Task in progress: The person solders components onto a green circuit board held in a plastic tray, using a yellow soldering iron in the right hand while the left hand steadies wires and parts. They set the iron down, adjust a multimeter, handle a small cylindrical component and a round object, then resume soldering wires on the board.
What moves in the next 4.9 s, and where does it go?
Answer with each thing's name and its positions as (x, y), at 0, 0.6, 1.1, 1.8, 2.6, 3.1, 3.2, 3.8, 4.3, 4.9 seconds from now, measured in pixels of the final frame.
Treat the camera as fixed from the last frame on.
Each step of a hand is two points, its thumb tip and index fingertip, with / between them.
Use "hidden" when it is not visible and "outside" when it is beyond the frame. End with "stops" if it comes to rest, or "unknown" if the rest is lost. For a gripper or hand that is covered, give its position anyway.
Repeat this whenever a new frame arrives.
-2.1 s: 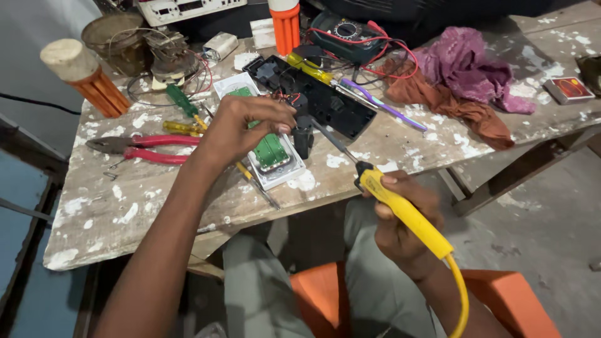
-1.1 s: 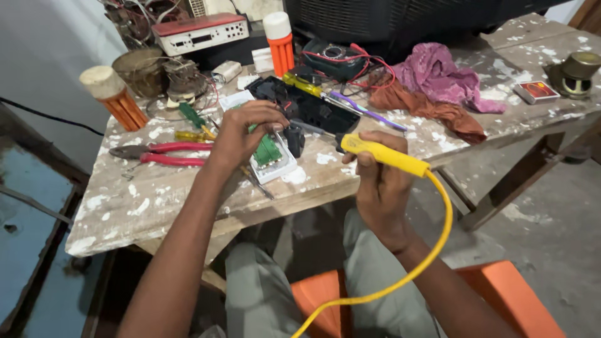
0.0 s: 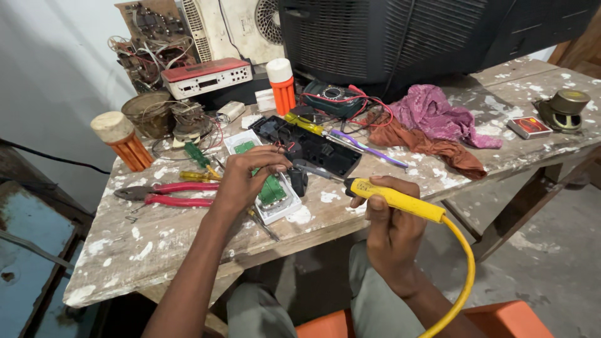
yellow soldering iron: (378, 193) (361, 186) (354, 180) (347, 178) (345, 177) (342, 177) (342, 176) (341, 175) stops
left hand: (282, 169)/(287, 161) (272, 163)/(278, 156) (270, 159)/(275, 153) (263, 157)/(271, 152) (265, 156)/(271, 149) stops
right hand: (375, 196)/(374, 182) (359, 187)/(359, 176) (350, 181)/(352, 170) (344, 179)/(344, 168) (341, 178)/(343, 168) (338, 178)/(340, 168) (338, 178)/(341, 167) (337, 177)/(339, 165) stops

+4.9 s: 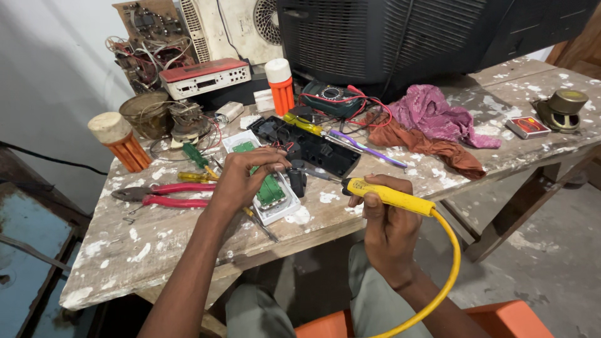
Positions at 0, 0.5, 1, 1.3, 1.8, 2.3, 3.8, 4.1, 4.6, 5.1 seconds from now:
yellow soldering iron: (372, 191) (372, 191) (374, 191) (370, 190) (369, 189) (370, 190) (362, 175) (359, 171) (359, 163) (362, 166)
right hand: (369, 193)/(369, 181) (369, 193)/(369, 180) (371, 192)/(371, 180) (367, 191)/(368, 179) (365, 191)/(366, 180) (367, 190)/(367, 178) (358, 174)/(360, 169) (356, 170)/(357, 164) (356, 161)/(355, 158) (359, 165)/(359, 159)

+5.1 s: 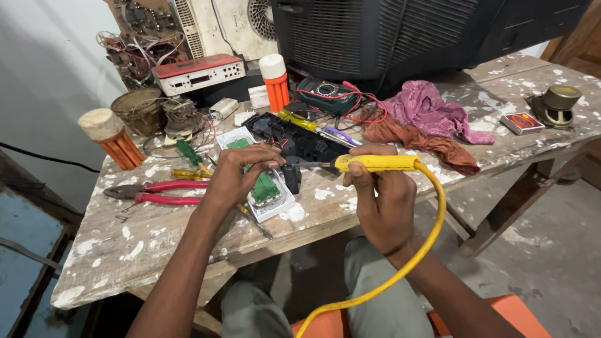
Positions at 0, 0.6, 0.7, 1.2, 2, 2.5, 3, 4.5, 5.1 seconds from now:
right hand: (354, 161)/(355, 155) (355, 161)/(354, 155) (354, 161)/(353, 156) (353, 159)/(353, 156) (357, 155)/(355, 153) (358, 154)/(357, 153) (355, 153)/(354, 153) (352, 171)/(354, 161) (348, 173)/(350, 165)

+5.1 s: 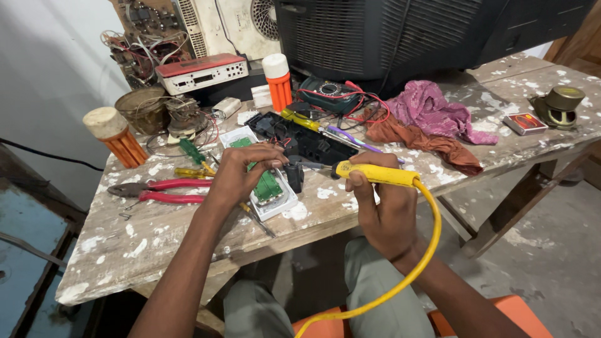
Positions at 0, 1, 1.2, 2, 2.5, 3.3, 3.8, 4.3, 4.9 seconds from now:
yellow soldering iron: (359, 171) (357, 182) (357, 187) (350, 209) (354, 202) (360, 200) (357, 197) (354, 194) (354, 189)
right hand: (354, 171)/(356, 163) (353, 185)/(355, 175) (350, 192)/(353, 182) (342, 214)/(351, 197) (348, 205)/(353, 189) (355, 204)/(359, 189) (351, 201)/(354, 186) (349, 199)/(352, 185) (349, 192)/(351, 180)

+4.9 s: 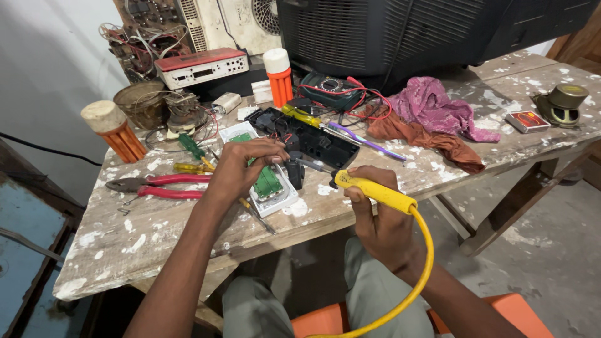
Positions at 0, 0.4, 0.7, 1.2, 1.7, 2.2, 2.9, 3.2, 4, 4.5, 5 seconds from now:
yellow soldering iron: (358, 185) (360, 184) (359, 182) (359, 178) (362, 156) (361, 147) (360, 143) (360, 147) stops
right hand: (353, 188)/(355, 176) (354, 189)/(356, 178) (352, 187)/(355, 176) (353, 182)/(354, 176) (359, 154)/(359, 149) (360, 146)/(356, 147) (357, 143)/(355, 143) (356, 149)/(355, 149) stops

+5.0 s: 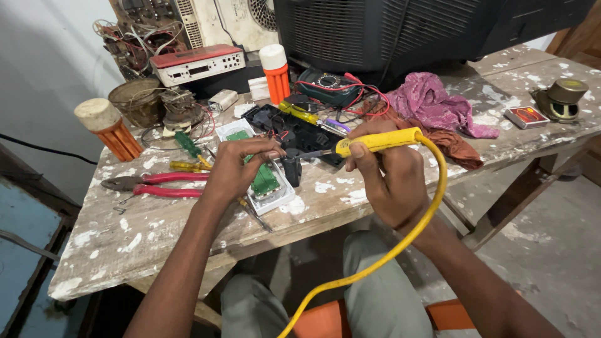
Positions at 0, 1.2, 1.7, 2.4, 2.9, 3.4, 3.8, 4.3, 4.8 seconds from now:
right hand: (356, 143)/(354, 144) (360, 149)/(360, 144) (357, 147)/(355, 142) (354, 145)/(354, 144) (351, 134)/(348, 137) (347, 135)/(346, 137) (352, 137)/(351, 136) (351, 137)/(348, 138) (346, 133)/(345, 134)

